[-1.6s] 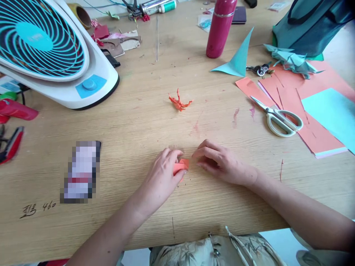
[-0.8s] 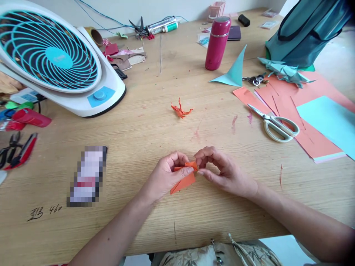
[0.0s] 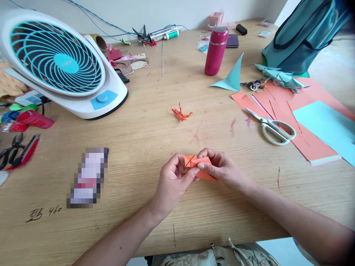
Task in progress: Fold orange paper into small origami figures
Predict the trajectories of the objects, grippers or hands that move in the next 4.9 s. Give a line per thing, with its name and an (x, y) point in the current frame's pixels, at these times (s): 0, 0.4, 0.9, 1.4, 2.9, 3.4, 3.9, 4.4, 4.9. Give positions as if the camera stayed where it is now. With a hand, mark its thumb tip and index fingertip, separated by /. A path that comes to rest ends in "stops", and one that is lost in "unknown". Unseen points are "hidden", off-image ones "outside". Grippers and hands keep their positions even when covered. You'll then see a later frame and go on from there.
folded orange paper: (200, 166) (208, 170) (212, 174) (210, 180) (204, 170) (201, 168) (203, 171) (201, 172) (200, 173)
left hand: (203, 168)/(193, 167) (189, 168)/(196, 167) (194, 171)/(197, 172) (193, 170)/(194, 174) (192, 168)/(194, 170) (192, 168)/(198, 163) (196, 169)/(193, 167) (192, 166)/(192, 171) (192, 166)/(199, 168)
right hand: (197, 166)/(199, 165) (201, 166)/(201, 166) (202, 168)/(199, 171) (198, 174)/(196, 171) (205, 181)/(198, 170) (200, 171)/(197, 161) (199, 174)/(201, 172) (196, 173)/(197, 172) (195, 168)/(200, 170)

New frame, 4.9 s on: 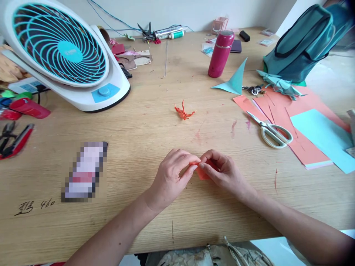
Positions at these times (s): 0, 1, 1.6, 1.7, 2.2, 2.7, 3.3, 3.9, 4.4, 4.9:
left hand: (195, 164)/(201, 165) (194, 165)/(195, 168) (193, 166)/(194, 168) (193, 166)/(194, 167) (193, 164)/(195, 163) (192, 164)/(197, 162) (192, 163)/(196, 165) (192, 166)/(196, 167) (190, 172)/(201, 170) (192, 173)/(202, 173)
right hand: (198, 166)/(202, 168) (197, 171)/(200, 170) (198, 169)/(196, 169) (198, 168)/(196, 169) (199, 165)/(199, 165) (200, 164)/(200, 165) (199, 166)/(199, 166) (201, 167)/(200, 167) (207, 170)/(204, 170) (207, 167)/(202, 169)

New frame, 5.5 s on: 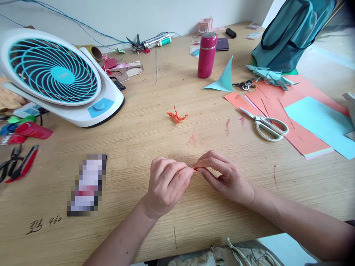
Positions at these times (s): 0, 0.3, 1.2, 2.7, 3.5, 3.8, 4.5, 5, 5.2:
folded orange paper: (195, 169) (194, 170) (198, 170) (188, 168) stops
left hand: (188, 172)/(193, 173) (188, 173)/(193, 175) (191, 171)/(191, 160) (187, 168)/(193, 165) (188, 169)/(191, 167) stops

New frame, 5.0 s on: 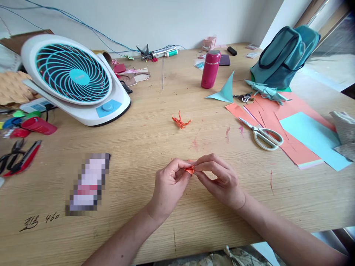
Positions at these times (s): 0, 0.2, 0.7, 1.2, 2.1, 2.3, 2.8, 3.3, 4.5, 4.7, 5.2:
folded orange paper: (190, 170) (190, 169) (188, 162) (190, 167) (188, 164) (187, 162) (190, 165) (190, 165) (194, 171) (193, 169) (194, 179)
left hand: (193, 170)/(194, 169) (192, 171)/(194, 169) (190, 173)/(194, 170) (191, 171)/(192, 170) (191, 167)/(193, 166) (190, 165)/(193, 162) (193, 163)/(192, 165) (193, 167)/(194, 167) (199, 165)/(193, 169) (197, 162)/(192, 167) (197, 165)/(193, 170)
right hand: (197, 172)/(194, 173) (198, 174)/(194, 176) (200, 176)/(195, 178) (199, 173)/(194, 172) (195, 165)/(194, 169) (193, 162)/(193, 168) (195, 161)/(196, 166) (196, 164)/(196, 169) (199, 160)/(196, 164) (191, 169)/(193, 170) (187, 174)/(194, 178)

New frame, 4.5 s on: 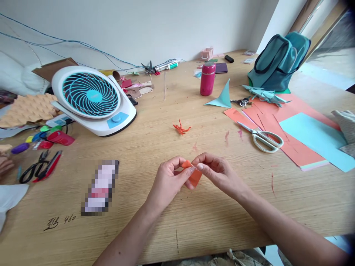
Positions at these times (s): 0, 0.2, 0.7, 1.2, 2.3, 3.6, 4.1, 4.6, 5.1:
folded orange paper: (192, 174) (191, 172) (193, 181) (194, 178) (192, 169) (192, 172) (192, 172) (193, 174) (194, 175)
left hand: (196, 169)/(192, 173) (195, 165)/(191, 171) (195, 168)/(193, 174) (185, 160)/(190, 169) (193, 170)/(193, 171) (190, 171)/(195, 170) (190, 172)/(196, 172) (195, 174)/(197, 176) (193, 171)/(194, 173)
right hand: (195, 164)/(194, 167) (189, 172)/(192, 173) (186, 177)/(194, 181) (190, 172)/(197, 176) (197, 168)/(198, 168) (202, 170)/(196, 168) (203, 173)/(197, 172) (201, 173)/(201, 175) (204, 166)/(209, 171)

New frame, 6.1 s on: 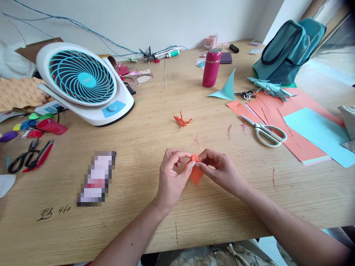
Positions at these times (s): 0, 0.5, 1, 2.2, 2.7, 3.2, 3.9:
folded orange paper: (195, 170) (197, 170) (199, 163) (196, 168) stops
left hand: (192, 162)/(192, 159) (192, 162)/(190, 163) (193, 171)/(198, 174) (193, 159)/(194, 164) (191, 158)/(192, 163) (191, 159)/(191, 161) (196, 164)/(193, 165)
right hand: (195, 163)/(198, 167) (194, 163)/(199, 167) (204, 165)/(204, 167) (197, 163)/(199, 165) (196, 165)/(197, 166) (192, 167)/(197, 166) (191, 168)/(198, 166)

